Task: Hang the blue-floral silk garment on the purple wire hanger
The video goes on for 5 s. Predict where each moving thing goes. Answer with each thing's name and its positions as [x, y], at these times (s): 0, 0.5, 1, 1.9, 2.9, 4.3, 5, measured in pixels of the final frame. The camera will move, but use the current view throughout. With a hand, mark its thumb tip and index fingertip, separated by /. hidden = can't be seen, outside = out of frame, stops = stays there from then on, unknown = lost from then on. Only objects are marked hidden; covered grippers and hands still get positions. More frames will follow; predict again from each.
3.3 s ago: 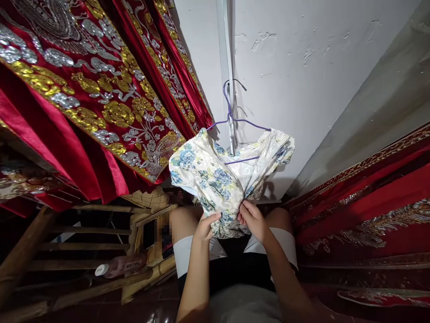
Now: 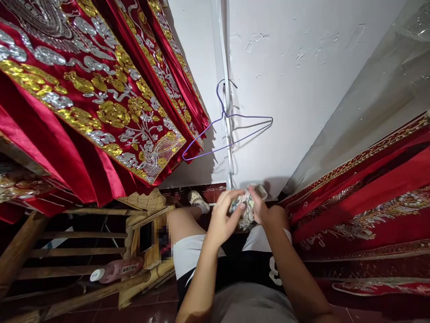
blue-floral white silk garment: [247, 209] [241, 206] [228, 188] [227, 175] [243, 157] [220, 165] [223, 172]
purple wire hanger: [226, 126] [226, 126] [226, 126] [224, 123] [220, 107] [245, 113] [236, 125]
left hand: [244, 204]/[246, 193] [224, 225]/[210, 231] [200, 194]/[192, 197] unknown
right hand: [246, 187]/[229, 193] [249, 176]/[241, 172] [256, 155]/[256, 159] [277, 143]/[286, 147] [317, 106]/[305, 113] [266, 152]/[275, 125] [240, 205]/[247, 214]

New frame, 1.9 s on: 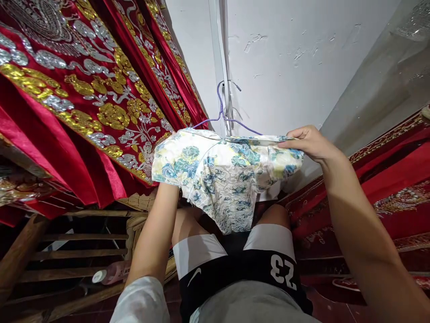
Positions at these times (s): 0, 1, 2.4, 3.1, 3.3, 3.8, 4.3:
blue-floral white silk garment: [227, 175] [243, 157] [220, 165] [223, 172] [224, 171] [227, 168] [236, 170]
purple wire hanger: [223, 124] [220, 109] [244, 114] [235, 125] stops
right hand: [276, 142]/[285, 147] [314, 107]/[303, 113] [266, 152]/[274, 125] [240, 205]/[247, 213] [237, 207]/[249, 214] [238, 208]/[241, 220] [244, 126]/[244, 138]

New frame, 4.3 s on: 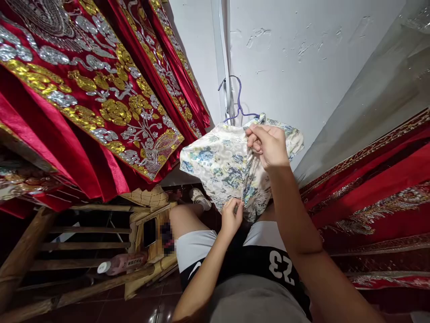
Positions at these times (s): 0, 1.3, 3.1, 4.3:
blue-floral white silk garment: [236, 166] [237, 185] [232, 171] [243, 171]
left hand: [242, 203]/[243, 210] [197, 183]/[199, 181] [199, 161]/[194, 166] [191, 137]/[193, 140]
right hand: [245, 122]/[245, 135] [253, 188]/[257, 197] [261, 144]/[265, 150] unknown

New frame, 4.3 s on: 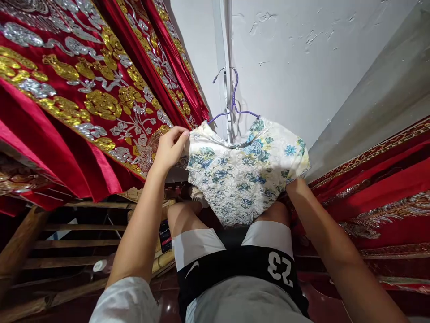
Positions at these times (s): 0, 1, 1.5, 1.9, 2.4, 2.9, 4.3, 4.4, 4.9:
blue-floral white silk garment: [243, 170] [221, 213] [221, 187] [221, 176] [225, 173] [238, 164] [238, 173] [240, 179] [236, 215]

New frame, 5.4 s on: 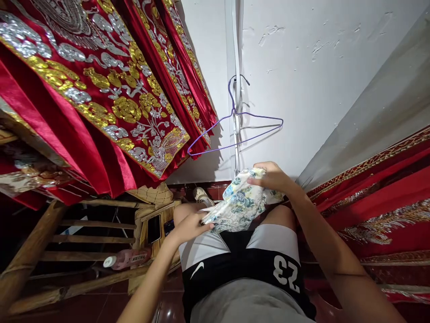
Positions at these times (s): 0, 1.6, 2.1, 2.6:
blue-floral white silk garment: [241, 202] [241, 177] [239, 175] [238, 174]
left hand: [214, 226]/[210, 227] [202, 143]/[202, 140] unknown
right hand: [247, 180]/[256, 179] [289, 140]/[305, 117] unknown

